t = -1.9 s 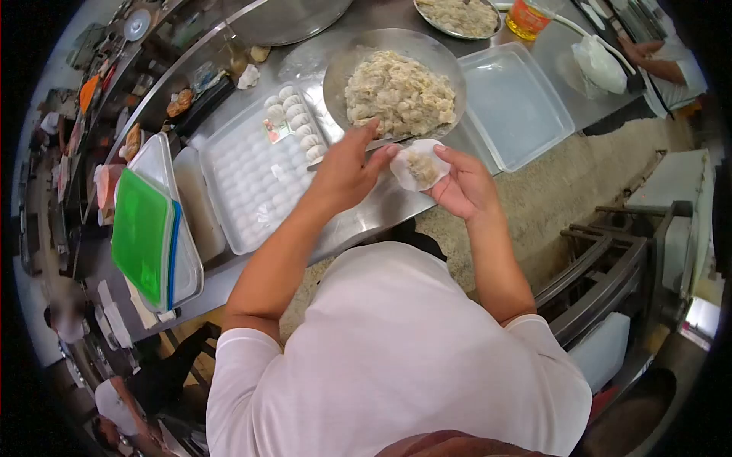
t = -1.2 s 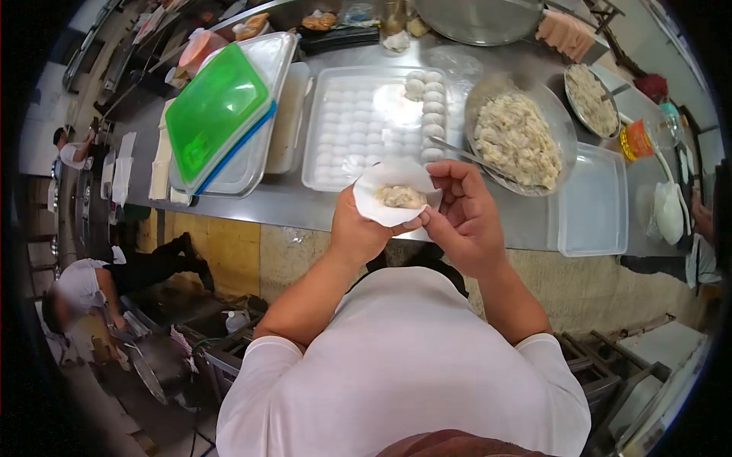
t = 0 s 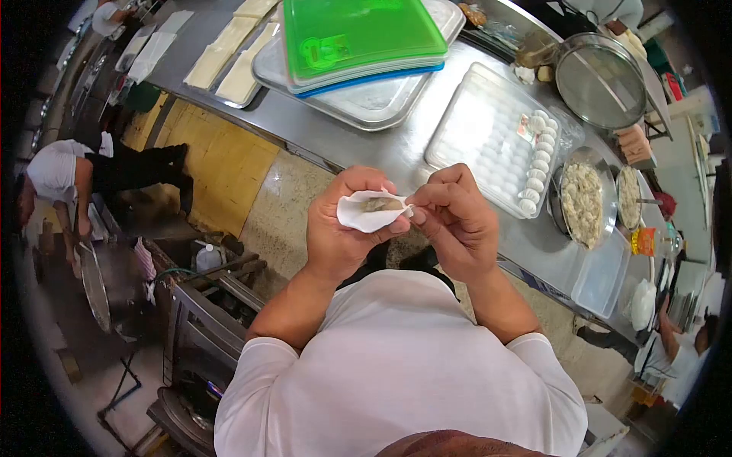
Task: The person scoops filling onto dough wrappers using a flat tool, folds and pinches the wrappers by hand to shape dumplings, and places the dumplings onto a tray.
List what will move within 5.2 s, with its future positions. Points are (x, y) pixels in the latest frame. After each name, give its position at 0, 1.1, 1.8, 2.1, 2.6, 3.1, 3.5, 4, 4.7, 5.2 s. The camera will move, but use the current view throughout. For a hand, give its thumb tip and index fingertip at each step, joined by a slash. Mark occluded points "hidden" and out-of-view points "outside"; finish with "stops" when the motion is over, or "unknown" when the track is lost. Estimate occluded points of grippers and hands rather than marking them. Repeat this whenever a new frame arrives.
white dumpling: (374, 209) (297, 219) (290, 251) (326, 244) (383, 234) (472, 212) (551, 211) (555, 180) (543, 153) (538, 130)
left hand: (410, 226)/(397, 193) (318, 225)/(301, 203) (292, 250)/(281, 238) (326, 239)/(317, 229) (373, 220)/(369, 212) (460, 200)/(457, 195) (541, 196)/(544, 190) (554, 164)/(556, 177) (546, 155)/(547, 147) (541, 138)/(540, 125)
right hand: (415, 214)/(413, 198) (330, 216)/(321, 207) (307, 242)/(301, 235) (339, 232)/(335, 224) (390, 218)/(389, 210) (476, 201)/(478, 194) (550, 206)/(549, 199) (559, 191)/(567, 180) (555, 154)/(547, 167) (550, 129)/(538, 141)

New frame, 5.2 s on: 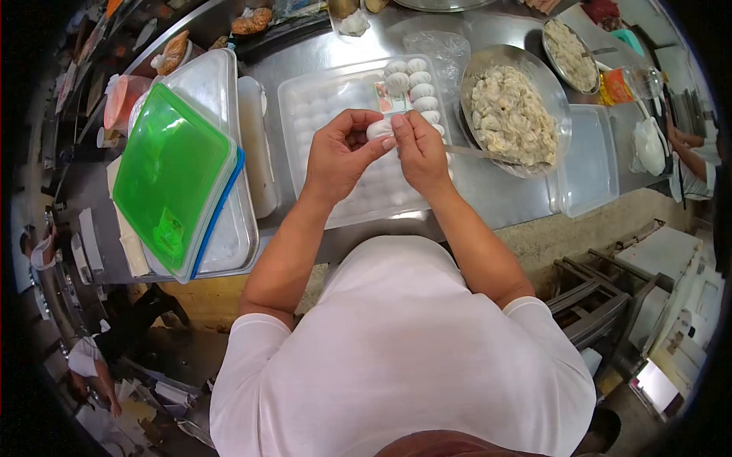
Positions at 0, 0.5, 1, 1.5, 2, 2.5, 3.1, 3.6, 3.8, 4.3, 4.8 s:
white dumpling: (381, 131) (372, 103) (405, 92) stops
flat metal spatula: (478, 153) (478, 153) (478, 153) (478, 153) (478, 153) (478, 153) (478, 153) (478, 153) (478, 153) (478, 153) (515, 163)
left hand: (391, 141)/(383, 118) (379, 114)/(371, 89) (399, 98)/(406, 82) (403, 101)/(395, 83) (407, 98)/(395, 78) (405, 101)/(384, 68) (315, 111)/(341, 82) (384, 230)/(418, 133) (416, 280)/(460, 152) (572, 251)/(556, 172) (494, 167)/(498, 160)
right hand: (396, 115)/(397, 134) (404, 122)/(393, 129) (395, 169)/(394, 174) (438, 109)/(436, 100) (428, 89)/(422, 82) (450, 100)/(452, 88) (363, 214)/(368, 156) (401, 212)/(396, 216) (440, 247)/(416, 247) (503, 242)/(477, 220) (541, 208)/(533, 202)

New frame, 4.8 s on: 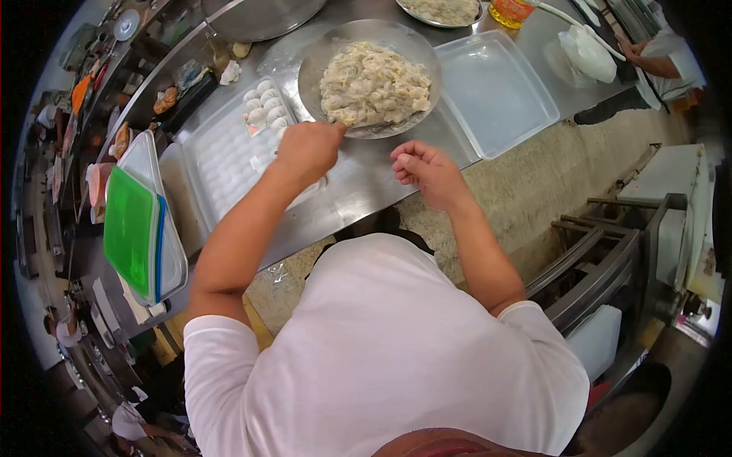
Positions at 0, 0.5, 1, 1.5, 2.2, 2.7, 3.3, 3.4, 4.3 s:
flat metal spatula: (357, 127) (359, 89) (344, 52) (340, 66) (334, 94) (323, 121) hidden hidden hidden
left hand: (325, 140)/(332, 132) (320, 83)/(322, 82) (312, 61)/(318, 57) (344, 115)/(342, 116) (299, 117)/(310, 109) (295, 103)/(287, 87) (243, 130)/(257, 118) (231, 145)/(246, 117) (290, 144)/(334, 154)
right hand: (400, 157)/(393, 155) (430, 137)/(426, 143) (424, 130)/(420, 133) (416, 124)/(415, 124) (411, 136)/(410, 137) (360, 162)/(357, 154) (298, 158)/(301, 139) (281, 155)/(282, 139) (290, 169)/(289, 173)

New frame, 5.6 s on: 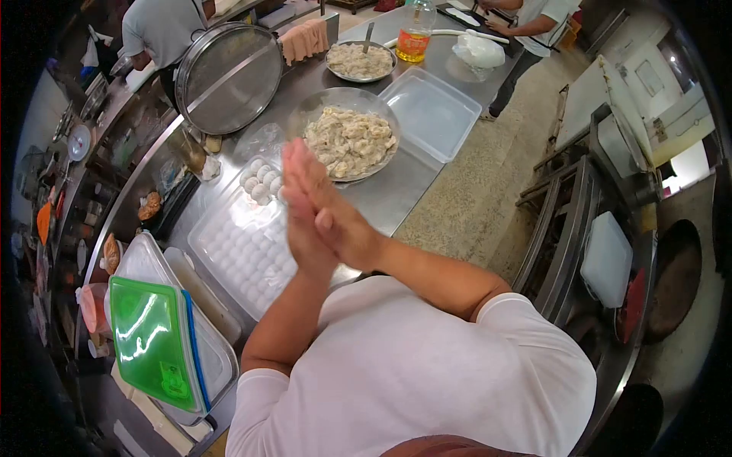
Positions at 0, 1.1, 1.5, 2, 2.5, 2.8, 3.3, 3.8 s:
flat metal spatula: hidden (331, 131) (325, 138) (333, 148) stops
clear shallow plastic container: (431, 113) (431, 113) (431, 113) (431, 113) (430, 113) (430, 113) (438, 97) (438, 97)
left hand: (257, 188)/(293, 142) (301, 129)/(307, 127) (308, 140)/(314, 136) (358, 162)/(358, 135) (372, 218)/(372, 198) (381, 223)/(380, 203) (386, 224)/(385, 206) (396, 228)/(395, 210)
right hand: (316, 229)/(301, 156) (419, 163)/(412, 165) (444, 146)/(439, 148) (445, 148)/(443, 153) (452, 146)/(451, 156) (454, 149)/(451, 157) (433, 152)/(433, 159) (441, 158)/(440, 165)

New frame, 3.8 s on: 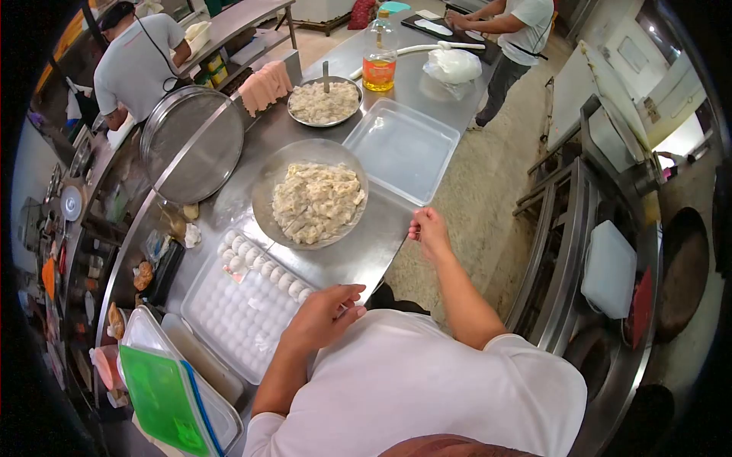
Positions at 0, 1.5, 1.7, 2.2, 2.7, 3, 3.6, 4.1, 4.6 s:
left hand: (361, 307)/(360, 286) (378, 293)/(376, 274) (373, 306)/(371, 286) (328, 335)/(327, 322) (318, 344)/(319, 332) (323, 335)/(325, 326) (333, 332)/(332, 322) (347, 316)/(345, 299) (348, 292)/(339, 280)
right hand: (415, 206)/(415, 213) (434, 172)/(437, 176) (370, 253)/(369, 252) (308, 325)/(309, 325) (298, 346)/(299, 345) (305, 333)/(305, 333) (313, 320)/(314, 320) (382, 211)/(379, 213) (418, 129)/(427, 132)

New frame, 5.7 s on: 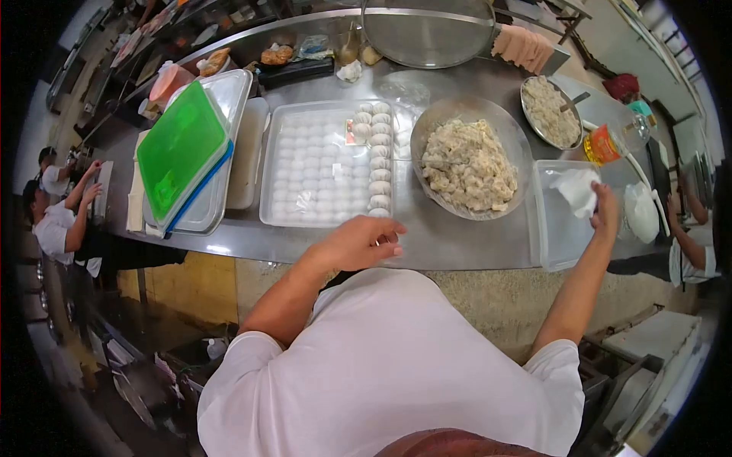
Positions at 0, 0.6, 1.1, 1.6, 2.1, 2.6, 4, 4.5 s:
white paper towel: (576, 190) (335, 131) (271, 181) (296, 183) (292, 183) (288, 189) stops
left hand: (397, 248)/(402, 233) (312, 222)/(324, 208) (272, 218)/(282, 205) (300, 174)/(290, 161) (300, 167)/(297, 163) (300, 172)/(297, 157) (299, 165)/(299, 153) (307, 151)/(305, 140)
right hand: (593, 180)/(594, 186) (370, 96)/(371, 94) (317, 194)/(318, 197) (316, 138)/(317, 124) (309, 139)/(312, 132) (302, 163)/(310, 155) (310, 156)/(314, 152) (313, 158)/(320, 149)

